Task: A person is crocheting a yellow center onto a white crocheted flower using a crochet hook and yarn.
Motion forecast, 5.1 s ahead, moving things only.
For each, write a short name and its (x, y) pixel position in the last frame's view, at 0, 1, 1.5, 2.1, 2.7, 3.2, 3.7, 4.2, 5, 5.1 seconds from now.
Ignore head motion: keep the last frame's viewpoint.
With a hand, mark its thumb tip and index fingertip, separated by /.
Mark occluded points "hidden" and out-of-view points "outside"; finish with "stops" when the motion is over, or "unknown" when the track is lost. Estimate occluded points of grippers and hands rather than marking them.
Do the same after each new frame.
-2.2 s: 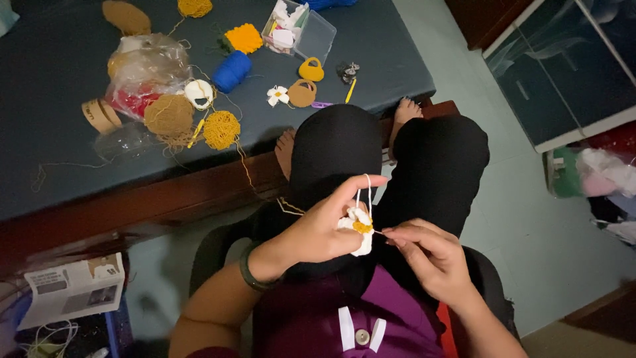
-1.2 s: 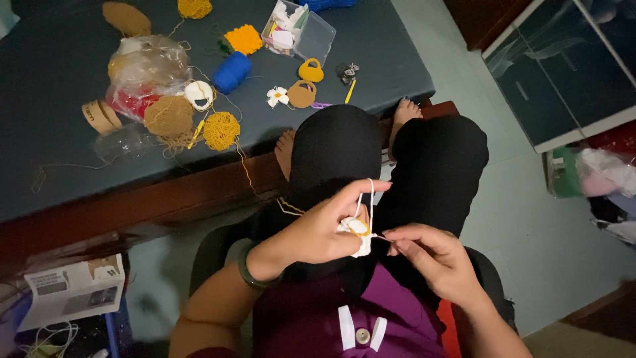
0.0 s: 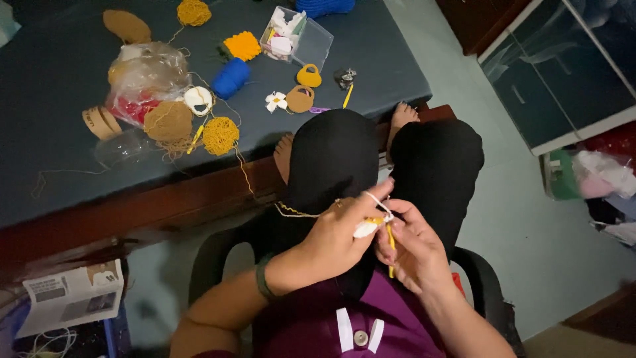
white crocheted flower with yellow center: (368, 228) (359, 233) (369, 236) (362, 235) (361, 233) (355, 231) (371, 232) (370, 235) (363, 232) (363, 232)
yellow-handled crochet hook: (392, 242) (389, 237) (390, 230) (388, 234) (397, 230) (393, 237) (393, 232) (390, 230) (395, 227) (395, 227)
left hand: (378, 226)/(389, 185) (362, 234)/(377, 178) (375, 232)/(399, 197) (364, 234)/(394, 192) (369, 234)/(376, 176) (361, 233)/(379, 185) (379, 240)/(390, 191) (379, 231)/(389, 186) (372, 226)/(382, 187) (371, 226)/(381, 188)
right hand: (393, 224)/(383, 207) (398, 241)/(400, 213) (393, 233)/(382, 211) (393, 240)/(401, 206) (397, 237)/(422, 207) (400, 243)/(406, 213) (403, 241)/(388, 220) (402, 241)/(384, 225) (397, 235)/(411, 214) (396, 236)/(411, 214)

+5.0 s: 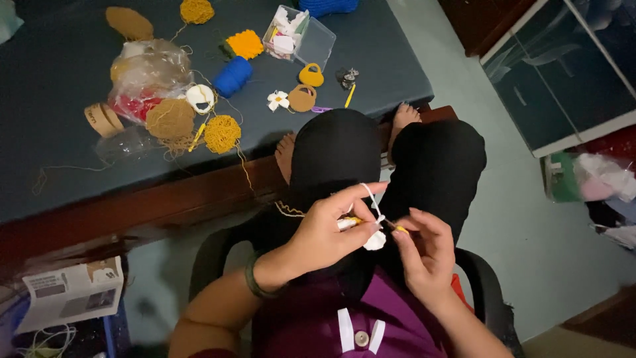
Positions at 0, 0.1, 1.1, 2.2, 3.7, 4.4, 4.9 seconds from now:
white crocheted flower with yellow center: (366, 232) (365, 232) (364, 236) (372, 245) (362, 250) (372, 234) (379, 225)
left hand: (375, 226)/(385, 187) (374, 225)/(384, 187) (374, 230)/(389, 194) (375, 228)/(387, 189) (365, 232)/(386, 221) (379, 209)/(389, 189) (369, 213)/(380, 183)
right hand: (399, 235)/(414, 214) (398, 236)/(413, 215) (398, 238)/(390, 212) (399, 239)/(402, 223) (398, 241)/(411, 211) (377, 233)/(384, 208) (387, 231)/(387, 222)

